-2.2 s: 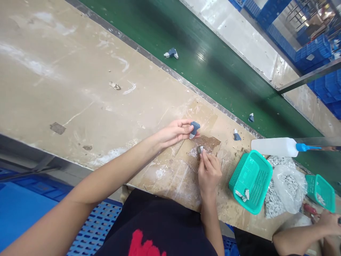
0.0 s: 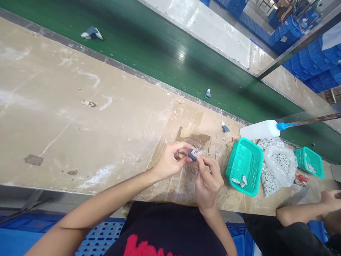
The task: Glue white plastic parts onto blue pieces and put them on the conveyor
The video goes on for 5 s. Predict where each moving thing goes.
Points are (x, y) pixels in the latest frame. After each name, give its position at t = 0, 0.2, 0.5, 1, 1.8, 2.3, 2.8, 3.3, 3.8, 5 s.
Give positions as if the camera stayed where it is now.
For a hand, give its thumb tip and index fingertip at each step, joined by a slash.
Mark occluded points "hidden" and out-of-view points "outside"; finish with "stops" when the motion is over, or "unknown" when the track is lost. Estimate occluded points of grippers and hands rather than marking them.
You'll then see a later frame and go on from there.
blue plastic piece with white tip: (192, 155) (193, 154) (197, 153) (197, 160) (168, 137) (119, 112) (126, 116) (183, 119) (192, 66) (168, 54)
small white plastic part: (198, 153) (194, 151) (196, 149) (191, 144) (182, 135) (157, 117) (160, 118) (176, 117) hidden hidden
blue plastic piece with white tip: (208, 94) (208, 94) (208, 94) (208, 94) (208, 94) (168, 76) (188, 88) (204, 120) (204, 120) (199, 128)
small white plastic part: (235, 181) (235, 181) (235, 181) (235, 181) (235, 181) (235, 181) (235, 181) (235, 181) (235, 181) (225, 171)
left hand: (194, 160)/(196, 152) (192, 158)/(196, 149) (198, 158)/(195, 148) (198, 161)/(197, 155) (181, 135)/(183, 127) (155, 128)/(160, 118) (159, 126)/(162, 117) (177, 123)/(177, 114) (181, 69)/(174, 63) (205, 132)/(201, 125)
right hand: (203, 165)/(197, 155) (202, 163)/(196, 154) (204, 161)/(200, 151) (197, 169)/(200, 153) (201, 120)/(198, 111) (168, 80)/(170, 73) (188, 91)/(186, 84) (217, 136)/(217, 125) (227, 180)/(221, 169) (229, 174)/(224, 168)

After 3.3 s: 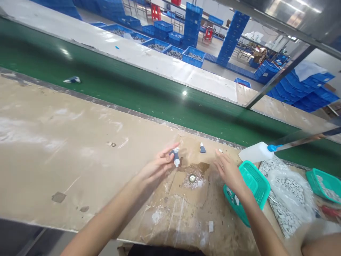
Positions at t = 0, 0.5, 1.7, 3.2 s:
blue plastic piece with white tip: (176, 156) (187, 112) (170, 108) (170, 108)
blue plastic piece with white tip: (202, 149) (202, 149) (197, 157) (184, 163)
small white plastic part: (237, 214) (237, 214) (227, 201) (191, 177)
left hand: (177, 156)/(178, 147) (181, 111)/(176, 107) (201, 161)/(199, 154) (185, 166)/(186, 162)
right hand: (215, 163)/(213, 152) (232, 214)/(224, 200) (229, 204)/(224, 197) (196, 184)/(194, 178)

